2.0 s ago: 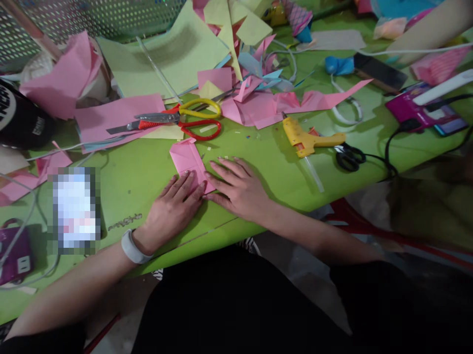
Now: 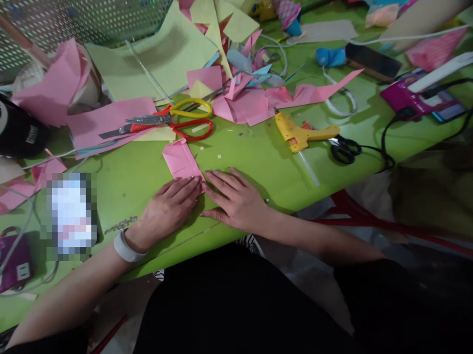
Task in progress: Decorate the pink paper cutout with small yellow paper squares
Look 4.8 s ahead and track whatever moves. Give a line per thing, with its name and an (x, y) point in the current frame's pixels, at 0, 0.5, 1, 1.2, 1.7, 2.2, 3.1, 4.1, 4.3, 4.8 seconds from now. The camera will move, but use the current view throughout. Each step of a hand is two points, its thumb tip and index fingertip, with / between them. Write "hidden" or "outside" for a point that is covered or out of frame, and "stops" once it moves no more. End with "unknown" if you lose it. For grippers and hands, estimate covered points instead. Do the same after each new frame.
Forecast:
folded pink paper cutout: (184, 165) (185, 166) (183, 165) (184, 164) (186, 169) (180, 174) (148, 175) (149, 173) (153, 179) (150, 173)
left hand: (193, 201)/(202, 189) (193, 202)/(203, 188) (193, 202)/(204, 188) (195, 204)/(205, 189) (198, 211)/(209, 195) (173, 184)/(186, 213) (186, 193)/(193, 184) (179, 186)/(186, 180) (184, 193)/(188, 183) (175, 182)/(183, 178)
right hand: (202, 214)/(200, 185) (204, 214)/(201, 184) (203, 220)/(201, 188) (202, 220)/(202, 189) (212, 192)/(209, 176) (210, 193)/(205, 189) (203, 186)/(197, 190) (186, 193)/(188, 195) stops

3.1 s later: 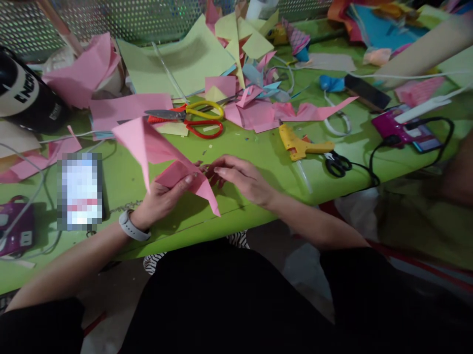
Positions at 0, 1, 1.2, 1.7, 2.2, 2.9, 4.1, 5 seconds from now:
folded pink paper cutout: (164, 157) (163, 156) (166, 163) (164, 157) (165, 166) (162, 158) (161, 156) (175, 161)
left hand: (196, 177)/(203, 172) (190, 171)/(196, 168) (194, 178)/(198, 170) (187, 168)/(193, 166) (194, 178)/(199, 170) (183, 168)/(190, 168) (192, 178)/(193, 178) (201, 189)/(200, 185)
right hand: (212, 174)/(204, 179) (195, 180)/(194, 184) (195, 179)/(192, 183) (195, 181)/(195, 183) (196, 183)/(194, 186) (198, 186)/(194, 182) (191, 185)/(199, 178) (192, 178)/(196, 178)

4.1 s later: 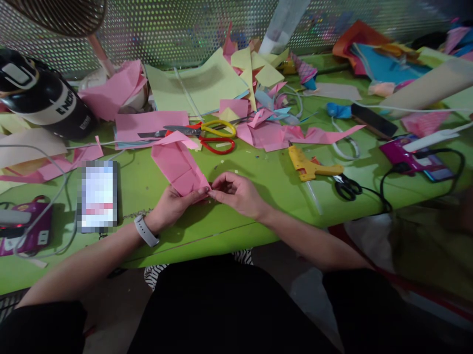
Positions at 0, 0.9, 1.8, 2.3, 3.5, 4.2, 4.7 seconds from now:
folded pink paper cutout: (180, 167) (193, 173) (194, 170) (195, 172) (203, 177) (211, 154) (212, 155)
left hand: (208, 190)/(207, 190) (216, 201)/(213, 198) (218, 205)/(214, 200) (219, 206)/(215, 202) (220, 218)/(216, 211) (200, 184)/(191, 176) (200, 183)/(196, 178)
right hand: (206, 197)/(212, 190) (207, 191)/(210, 191) (206, 186)/(212, 191) (205, 186)/(212, 189) (207, 188)/(216, 190) (274, 141)/(245, 151) (234, 154)/(236, 163)

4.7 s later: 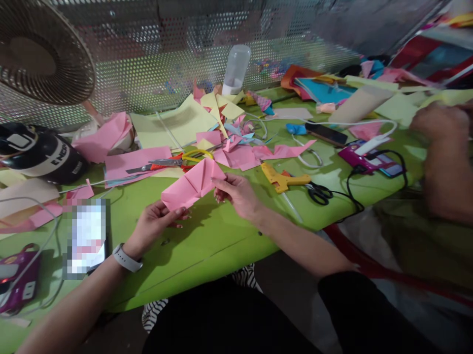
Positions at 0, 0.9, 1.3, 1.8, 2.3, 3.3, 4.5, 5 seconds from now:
folded pink paper cutout: (193, 185) (215, 210) (224, 211) (227, 229) (222, 241) (217, 248) (190, 227) (195, 176)
left hand: (185, 211)/(183, 206) (199, 226)/(192, 233) (200, 205)/(197, 210) (210, 210)/(204, 217) (207, 221)/(200, 227) (206, 218)/(199, 224) (200, 216)/(185, 224) (136, 175)/(138, 171)
right hand: (210, 182)/(215, 188) (223, 173)/(219, 181) (204, 194)/(208, 196) (196, 204)/(205, 204) (200, 213)/(205, 212) (206, 215)/(213, 216) (192, 200)/(203, 205) (217, 164)/(217, 172)

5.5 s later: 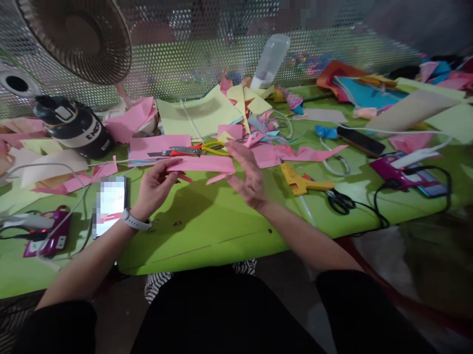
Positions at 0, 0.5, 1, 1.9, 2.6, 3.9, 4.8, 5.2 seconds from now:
folded pink paper cutout: (201, 166) (200, 162) (197, 170) (188, 193) (197, 205) stops
left hand: (181, 173)/(182, 161) (172, 183)/(175, 159) (170, 173)/(175, 168) (178, 202)/(181, 201) (195, 208)/(202, 204) (195, 206)/(203, 199) stops
right hand: (222, 174)/(221, 148) (230, 171)/(227, 140) (224, 173)/(214, 164) (211, 193)/(198, 189) (212, 197)/(209, 196) (211, 189)/(213, 194) stops

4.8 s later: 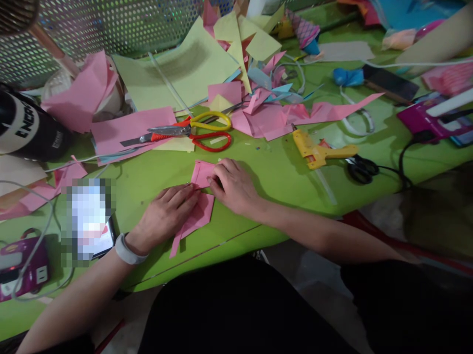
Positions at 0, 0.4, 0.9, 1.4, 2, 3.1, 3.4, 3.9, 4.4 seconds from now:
left hand: (191, 206)/(200, 196) (192, 204)/(202, 193) (203, 212)/(203, 190) (205, 212)/(202, 190) (204, 208)/(202, 192) (205, 210)/(201, 193) (205, 211)/(202, 191) (211, 190)/(189, 195) (212, 186)/(187, 193)
right hand: (211, 178)/(212, 182) (212, 178)/(212, 182) (212, 177)/(212, 181) (212, 178)/(212, 180) (213, 179)/(210, 176) (212, 190)/(223, 192) (216, 186)/(228, 189) (212, 190)/(221, 190) (212, 189)/(221, 191)

